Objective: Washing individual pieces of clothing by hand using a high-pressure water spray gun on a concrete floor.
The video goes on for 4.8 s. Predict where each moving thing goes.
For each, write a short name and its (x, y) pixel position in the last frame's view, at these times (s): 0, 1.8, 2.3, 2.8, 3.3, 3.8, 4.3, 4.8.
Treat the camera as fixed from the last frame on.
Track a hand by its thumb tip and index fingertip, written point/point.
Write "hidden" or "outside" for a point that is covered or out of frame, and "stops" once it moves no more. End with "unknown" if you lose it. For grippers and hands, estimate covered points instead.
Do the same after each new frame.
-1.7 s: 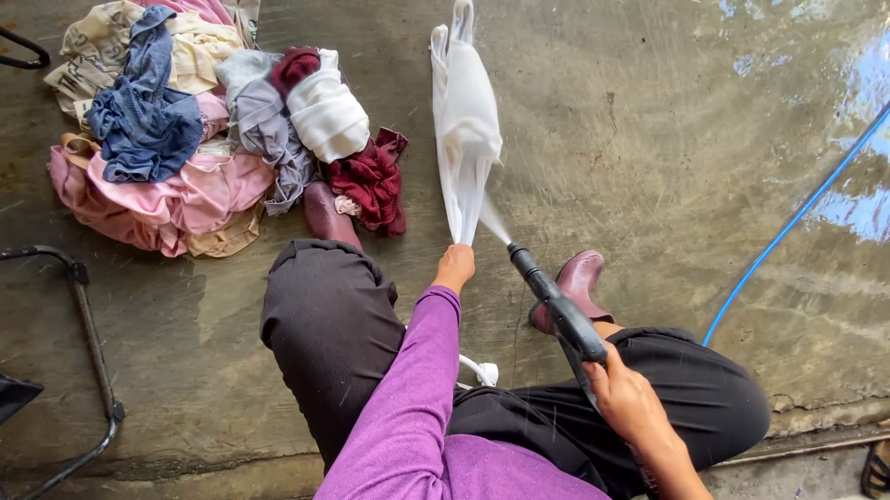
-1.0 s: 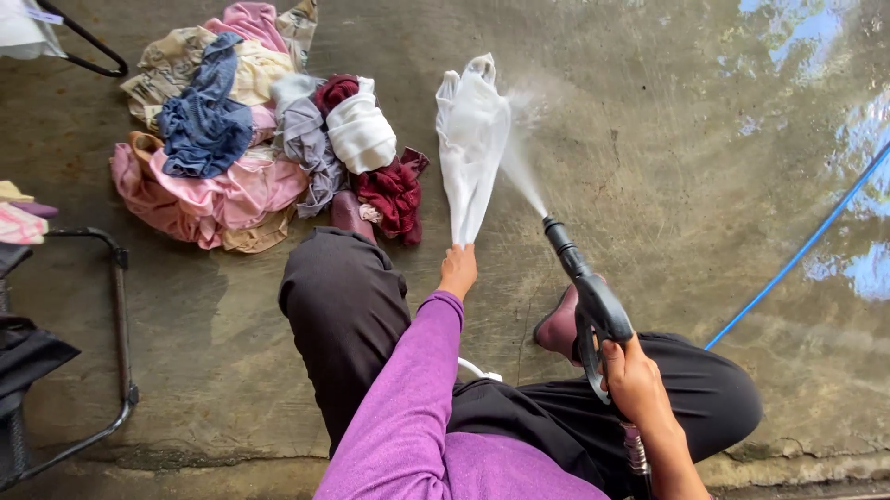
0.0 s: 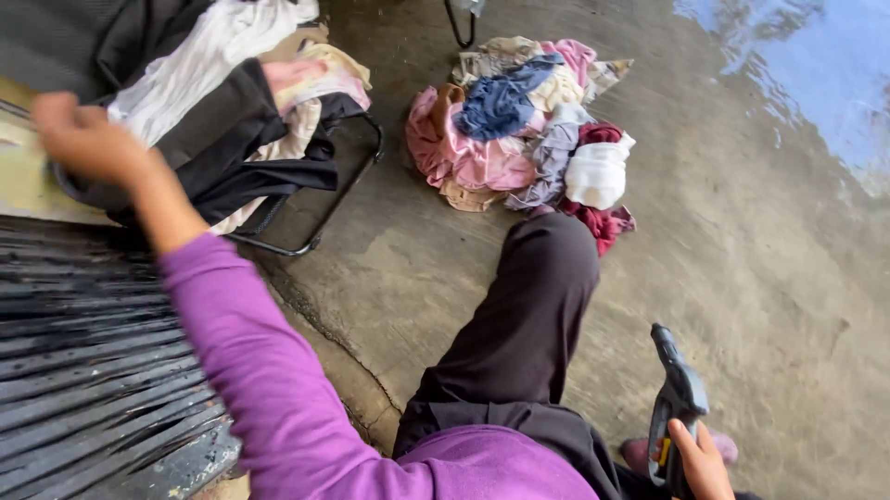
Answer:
black pressure washer spray gun: (681, 389) (708, 405) (771, 449) (844, 485) (708, 460) (755, 461) (721, 433) (687, 409)
blue garment: (501, 100) (871, 168) (718, 262) (718, 262) (698, 276) (671, 270) (656, 269) (658, 265)
left hand: (84, 118)/(63, 93) (867, 27)/(857, 33) (594, 289)/(598, 281) (605, 283)/(616, 273) (600, 360)/(597, 342) (599, 374)/(592, 363) (594, 378)/(590, 370) (592, 378)/(592, 368)
right hand: (674, 419)/(668, 427) (685, 420)/(701, 419) (737, 464)/(737, 464) outside (699, 499)/(693, 499) (729, 496)/outside (705, 465)/(700, 462) (677, 445)/(674, 449)

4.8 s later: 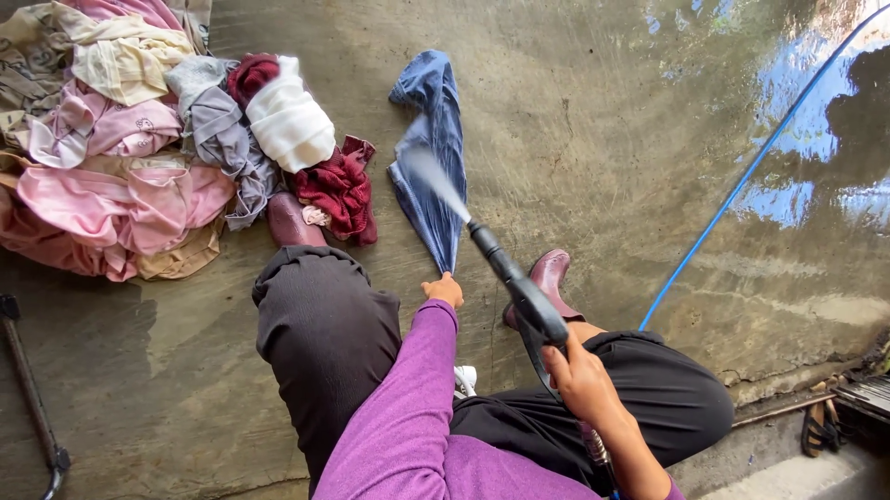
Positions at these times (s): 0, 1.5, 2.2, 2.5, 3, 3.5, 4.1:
black pressure washer spray gun: (535, 308) (574, 283) (559, 272) (518, 313) (525, 318) (546, 331) (568, 291)
blue garment: (431, 160) (428, 162) (424, 138) (424, 133) (417, 132) (418, 137) (417, 140)
left hand: (459, 301)/(453, 289) (458, 298)/(449, 288) (454, 298)/(452, 289) (457, 296)/(454, 290) (457, 294)/(453, 287) (455, 298)/(451, 284) (450, 271)/(450, 271)
right hand: (549, 350)/(549, 348) (584, 322)/(585, 332) (567, 317)/(564, 329) (534, 343)/(537, 328) (543, 354)/(546, 340) (565, 363)/(571, 356) (584, 323)/(593, 337)

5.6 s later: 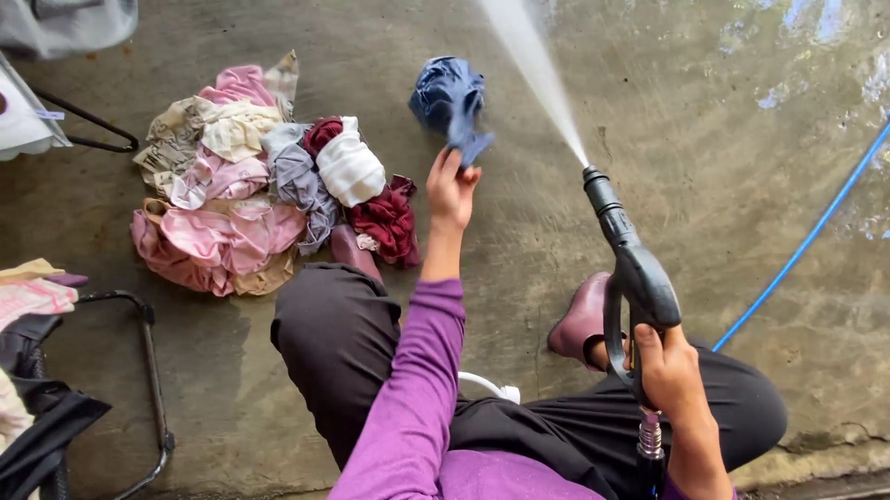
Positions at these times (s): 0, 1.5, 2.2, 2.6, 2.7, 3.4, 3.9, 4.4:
black pressure washer spray gun: (641, 281) (560, 303) (541, 324) (578, 292) (576, 301) (550, 315) (559, 305) (522, 322)
blue garment: (451, 104) (441, 160) (441, 160) (440, 163) (441, 164) (430, 168) (434, 177) (432, 193)
left hand: (459, 157)/(461, 155) (482, 280)/(485, 281) (480, 280)/(476, 280) (483, 281)/(477, 282) (484, 282)/(478, 283) (484, 289)/(474, 292) (481, 303)/(483, 305) (479, 309)/(480, 311)
right hand: (642, 326)/(636, 336) (572, 346)/(580, 350) (556, 355)/(565, 349) (586, 332)/(593, 339) (586, 339)/(595, 338) (564, 349)/(576, 331) (572, 336)/(588, 346) (535, 352)/(548, 337)

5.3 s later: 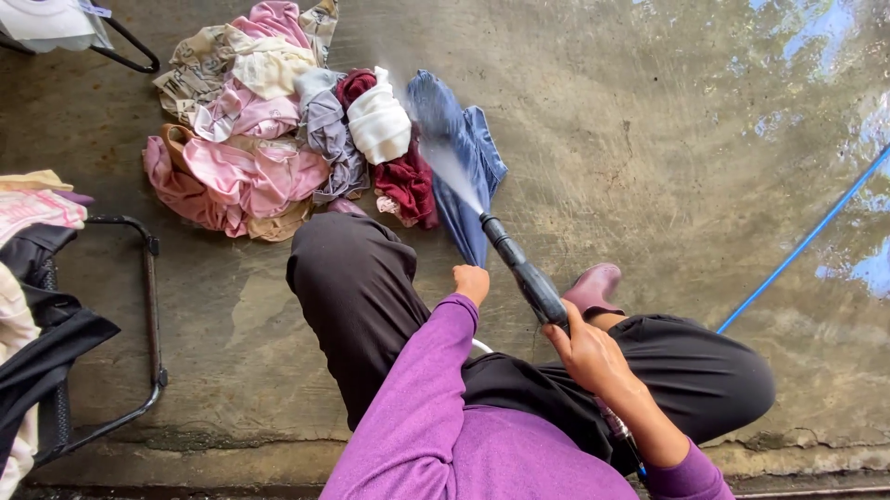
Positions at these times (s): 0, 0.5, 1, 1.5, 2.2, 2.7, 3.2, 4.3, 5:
black pressure washer spray gun: (537, 289) (551, 259) (549, 256) (534, 262) (521, 275) (519, 278) (525, 295) stops
blue garment: (460, 160) (453, 158) (187, 41) outside stops
white camisole with straps: (378, 122) (378, 122) (378, 122) (378, 122) (387, 122) (391, 94) outside (548, 77) (553, 183)
left hand: (479, 277)/(477, 282) (477, 258)/(473, 260) outside outside (369, 129)/(371, 134) (391, 69)/(384, 69) outside (561, 52)/(564, 50) (511, 90)/(520, 87)
right hand: (549, 327)/(554, 308) (562, 291)/(567, 288) (554, 283)/(557, 282) (538, 287)/(542, 283) (518, 275)/(526, 273) (521, 274)/(531, 272) (553, 219)/(559, 201) (580, 125)/(584, 128) (640, 172)/(638, 172)

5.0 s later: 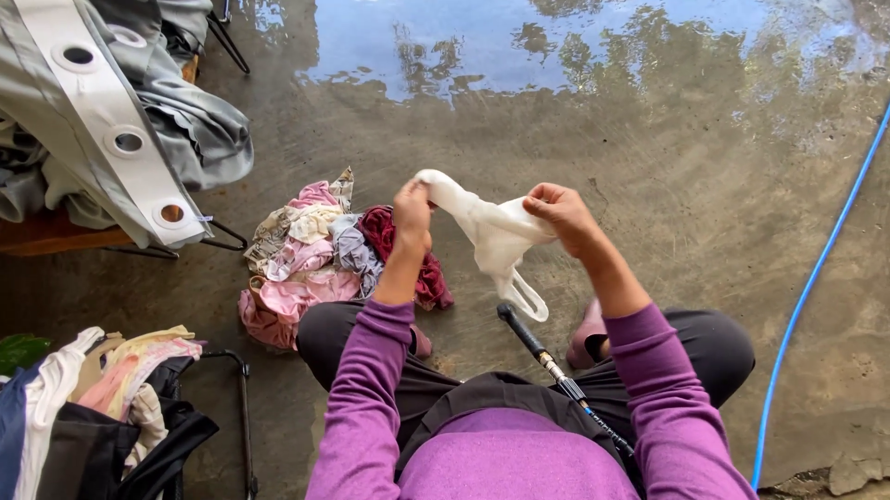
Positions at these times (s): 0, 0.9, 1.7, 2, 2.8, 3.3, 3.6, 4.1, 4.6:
black pressure washer spray gun: (531, 342) (531, 342) (531, 342) (534, 325) (558, 269) (523, 277) (536, 285) (539, 294) (552, 275)
white camisole with straps: (496, 233) (500, 202) (477, 203) (476, 204) (476, 210) (479, 211) (482, 207) stops
left hand: (424, 181)/(432, 178) (378, 154)/(378, 149) (422, 250)/(419, 244) (476, 277)/(479, 274) (497, 295)/(497, 281) (505, 305)/(505, 293) (506, 307)/(504, 294) (505, 308)/(505, 298) (508, 311)/(508, 303)
right hand: (522, 202)/(526, 203) (602, 146)/(610, 145) (521, 303)/(534, 285) (511, 324)/(529, 313) (552, 285)/(560, 283) (516, 288)/(525, 274) (528, 296)/(541, 286) (533, 304)/(544, 297) (546, 284)/(556, 289)

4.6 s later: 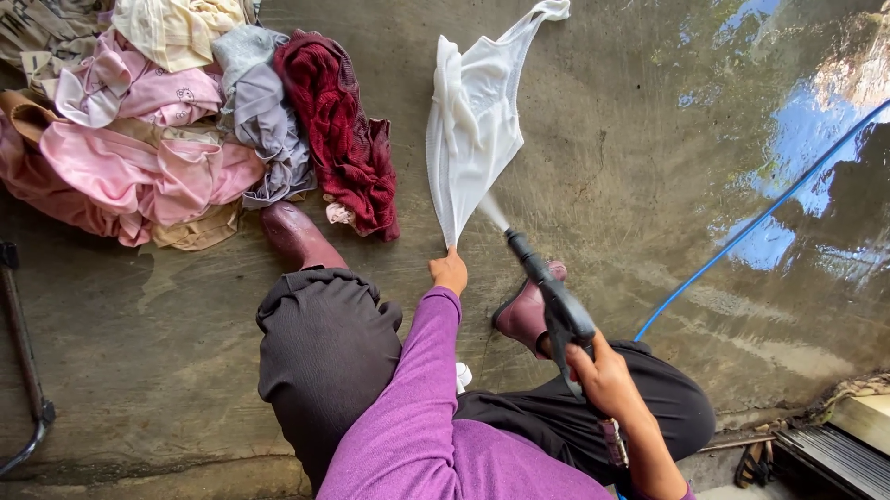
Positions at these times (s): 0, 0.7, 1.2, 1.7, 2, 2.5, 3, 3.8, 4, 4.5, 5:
black pressure washer spray gun: (563, 311) (590, 288) (567, 297) (537, 308) (547, 299) (587, 280) (609, 273) (548, 354) (584, 352) (541, 392) (584, 365)
white camisole with straps: (474, 122) (466, 132) (457, 135) (444, 140) (441, 141) (449, 158) (452, 167) (450, 167) (443, 171) (439, 177) (445, 149)
left hand: (454, 268)/(452, 252) (462, 293)/(454, 281) (461, 303)/(457, 295) (467, 314)/(457, 306) (476, 324)/(458, 310) (482, 332)/(459, 315) (479, 344)/(456, 324) (467, 339)/(445, 322) (471, 339)/(452, 321) (461, 333)/(446, 318) (446, 269)/(443, 265)
right hand: (571, 347)/(573, 348) (584, 330)/(583, 345) (568, 339)/(570, 345) (546, 346)/(547, 341) (551, 343)/(553, 348) (584, 311)/(582, 330) (600, 309)/(599, 324) (551, 387)/(556, 392) (579, 389)/(581, 397) (555, 434)/(557, 419) (585, 408)/(585, 414)

